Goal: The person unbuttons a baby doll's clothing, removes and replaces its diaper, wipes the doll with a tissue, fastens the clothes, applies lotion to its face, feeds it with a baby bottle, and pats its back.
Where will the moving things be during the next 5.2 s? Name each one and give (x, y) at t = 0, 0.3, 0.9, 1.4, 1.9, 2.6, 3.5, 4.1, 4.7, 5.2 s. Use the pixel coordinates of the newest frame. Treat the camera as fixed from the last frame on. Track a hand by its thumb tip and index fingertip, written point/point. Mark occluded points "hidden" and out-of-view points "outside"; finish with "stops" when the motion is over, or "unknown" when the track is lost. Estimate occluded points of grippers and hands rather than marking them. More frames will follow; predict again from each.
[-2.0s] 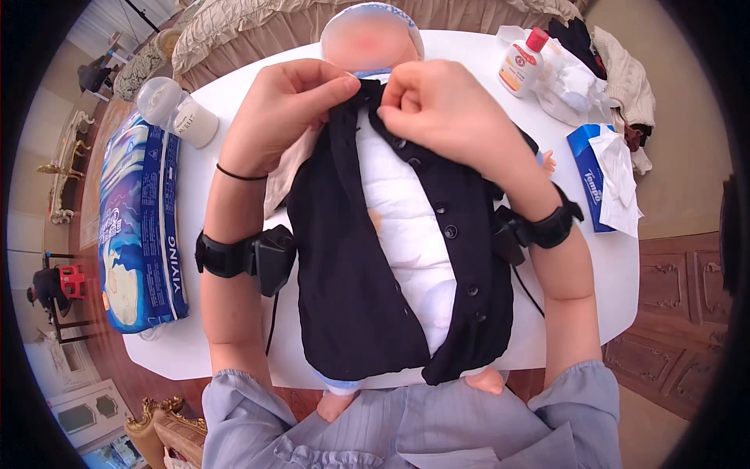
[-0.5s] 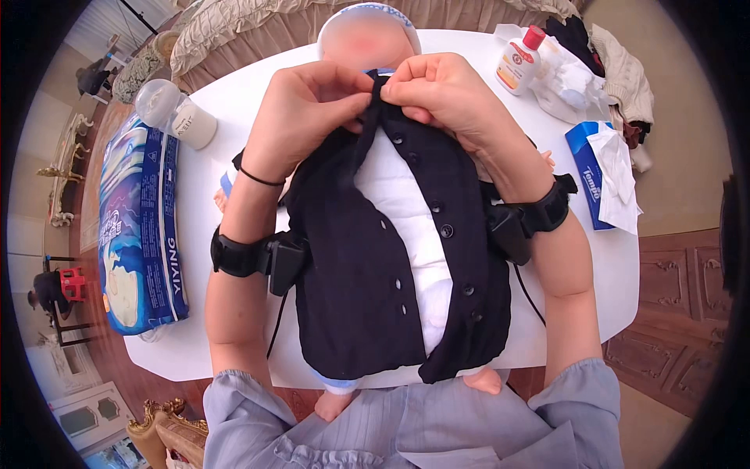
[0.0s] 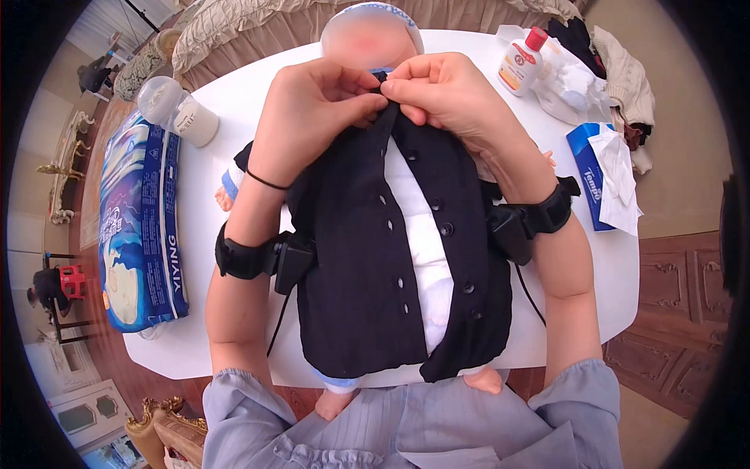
black baby romper with cream collar: (396, 226) (395, 228) (400, 235) (398, 237) stops
left hand: (375, 99)/(368, 87) (367, 73)/(370, 90) (357, 134)/(355, 135) (357, 146)/(357, 134) (364, 155)/(363, 140) (375, 152)/(377, 139) (373, 136)/(357, 142) (335, 183)/(343, 170) (376, 181)/(366, 175) (372, 186)/(365, 175)
right hand: (380, 84)/(384, 96) (386, 88)/(392, 106) (407, 135)/(421, 135) (405, 150)/(417, 157) (389, 144)/(406, 157) (391, 138)/(399, 156) (400, 136)/(402, 159) (407, 163)/(416, 160) (404, 176)/(414, 175) (390, 174)/(405, 178)

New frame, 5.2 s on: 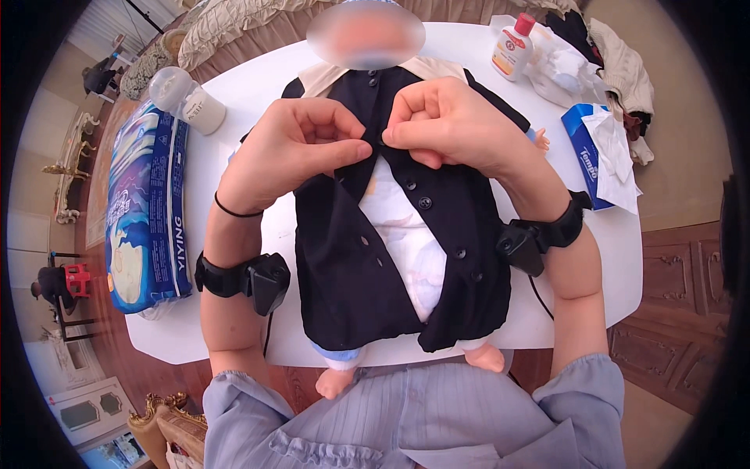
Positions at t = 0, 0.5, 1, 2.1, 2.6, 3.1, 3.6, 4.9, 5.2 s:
black baby romper with cream collar: (393, 204) (394, 204) (392, 202) (399, 208) (396, 209) (396, 212) (398, 211) (397, 211) (398, 220)
left hand: (366, 150)/(360, 143) (368, 142)/(371, 136) (372, 139)/(370, 119) (373, 190)/(365, 175) (371, 188)/(367, 184) (365, 185)/(362, 174) (375, 193)/(372, 185) (383, 177)/(379, 164) (428, 239)/(363, 215)
right hand: (381, 137)/(396, 143) (388, 143)/(396, 148) (381, 125)/(391, 133) (416, 169)/(419, 160) (418, 186)/(431, 188) (401, 191)/(414, 196) (403, 190)/(415, 195) (398, 163)/(396, 169) (438, 150)/(439, 171)

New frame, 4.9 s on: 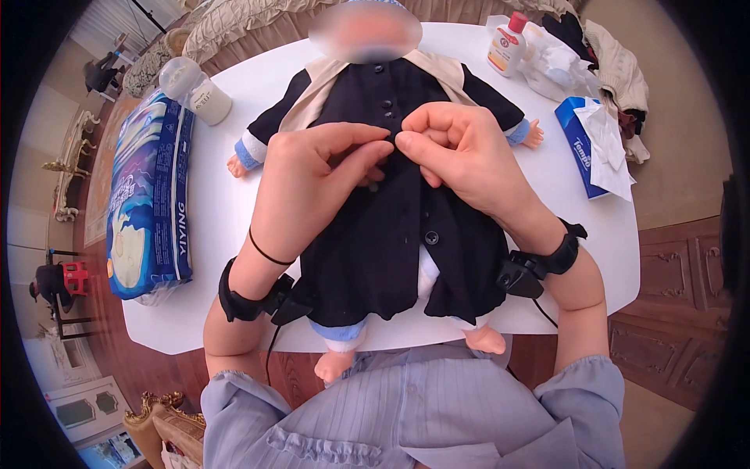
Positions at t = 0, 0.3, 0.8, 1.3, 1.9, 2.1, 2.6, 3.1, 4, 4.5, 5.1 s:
black baby romper with cream collar: (398, 183) (400, 185) (400, 196) (400, 198) (411, 194) (410, 195) (411, 195) (410, 197) (406, 194) (415, 202) (410, 215)
left hand: (385, 150)/(382, 140) (428, 202)/(367, 181) (372, 191)/(362, 185) (374, 189)/(368, 178) (382, 187)/(382, 176) (381, 185)/(381, 170) (389, 182)/(393, 174) (394, 189)/(389, 167) (386, 188)/(392, 168) (390, 179)/(359, 189) (383, 330)/(366, 296)
right hand: (399, 137)/(397, 145) (436, 119)/(437, 141) (418, 186)/(432, 185) (409, 194)/(413, 193) (416, 186)/(429, 193) (414, 187)/(429, 195) (412, 179)/(423, 189) (412, 182)/(413, 190) (414, 176)/(417, 181) (433, 175)/(430, 165) (457, 324)/(468, 311)

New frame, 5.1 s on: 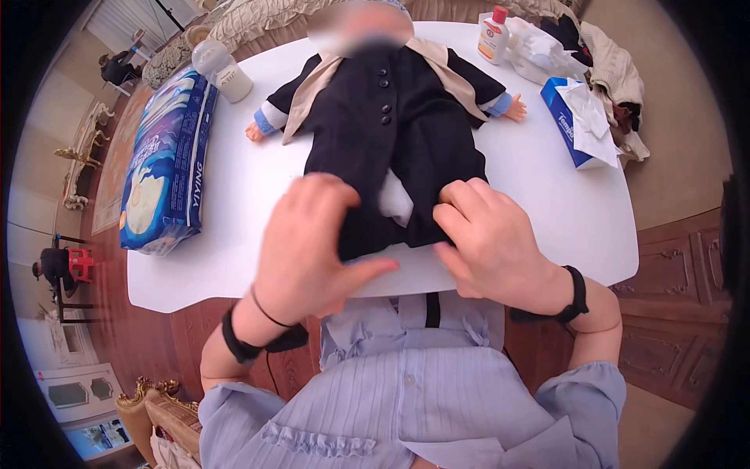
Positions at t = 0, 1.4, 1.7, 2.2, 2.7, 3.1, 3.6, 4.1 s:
left hand: (371, 249)/(354, 200) (367, 179)/(363, 174) (371, 172)/(367, 165) (364, 177)/(365, 170) (367, 171)/(369, 168) (369, 168)/(371, 166) (369, 176)/(374, 174) (381, 181)/(376, 162)
right hand: (443, 252)/(450, 231) (396, 186)/(408, 175) (393, 180)/(401, 168) (394, 177)/(403, 181) (392, 173)/(405, 178) (390, 177)/(404, 181) (386, 176)/(396, 182) (387, 171)/(388, 184)

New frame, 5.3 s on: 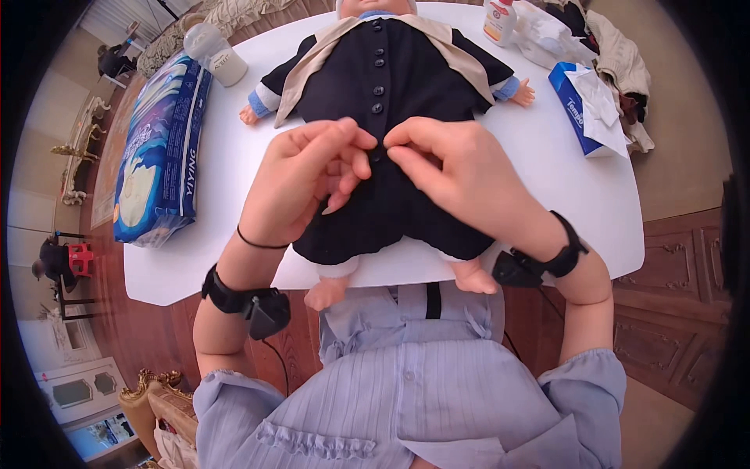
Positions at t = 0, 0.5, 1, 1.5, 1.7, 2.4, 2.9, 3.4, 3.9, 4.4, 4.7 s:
black baby romper with cream collar: (388, 122) (391, 129) (389, 129) (390, 128) (390, 128) (392, 127) (393, 127) (392, 129) (391, 128) (400, 132) (387, 134)
left hand: (358, 132)/(368, 147) (388, 193)/(362, 177) (339, 181)/(361, 165) (367, 183)/(363, 181) (363, 188)/(364, 177) (370, 174)/(372, 158) (371, 178)/(372, 158) (378, 182)/(381, 155) (372, 177)/(368, 155) (316, 141)/(317, 117) (290, 85)/(281, 61)
right hand: (399, 154)/(403, 140) (429, 155)/(440, 149) (393, 183)/(406, 179) (397, 189)/(407, 190) (398, 178)/(407, 192) (396, 168)/(399, 181) (394, 170)/(395, 182) (393, 168)/(393, 183) (395, 165)/(394, 176) (546, 375)/(549, 381) (516, 299)/(514, 309)

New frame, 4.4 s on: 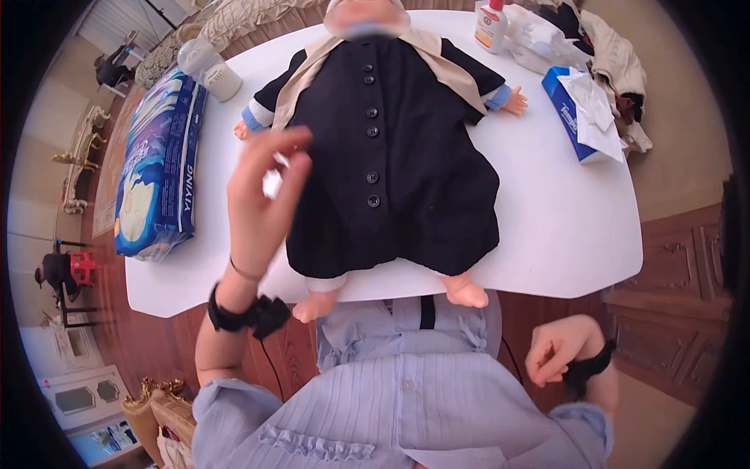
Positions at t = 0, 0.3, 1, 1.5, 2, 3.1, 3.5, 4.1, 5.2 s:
black baby romper with cream collar: (387, 150) (379, 148) (400, 131) (406, 110) (385, 113) (392, 101) (395, 89) (367, 104) (367, 104)
white lotion bottle with red cap: (490, 27) (490, 27) (490, 27) (490, 27) (490, 27) (490, 27) (490, 27) (490, 27) (392, 56)
left hand: (304, 162)/(304, 138) (282, 102)/(272, 77) (449, 66)/(467, 51) (360, 124)/(371, 124) (312, 103)/(321, 107) (401, 115)/(418, 86) (430, 155)/(445, 128) (389, 245)/(429, 220) (315, 3)/outside
right hand: (539, 384)/(543, 390) (514, 306)/(512, 316) (528, 261)/(529, 269) (531, 270)/(531, 278) (535, 281)/(536, 288) (534, 295)/(534, 301) (541, 309)/(540, 315) (575, 355)/(560, 345) (408, 68)/(389, 24)

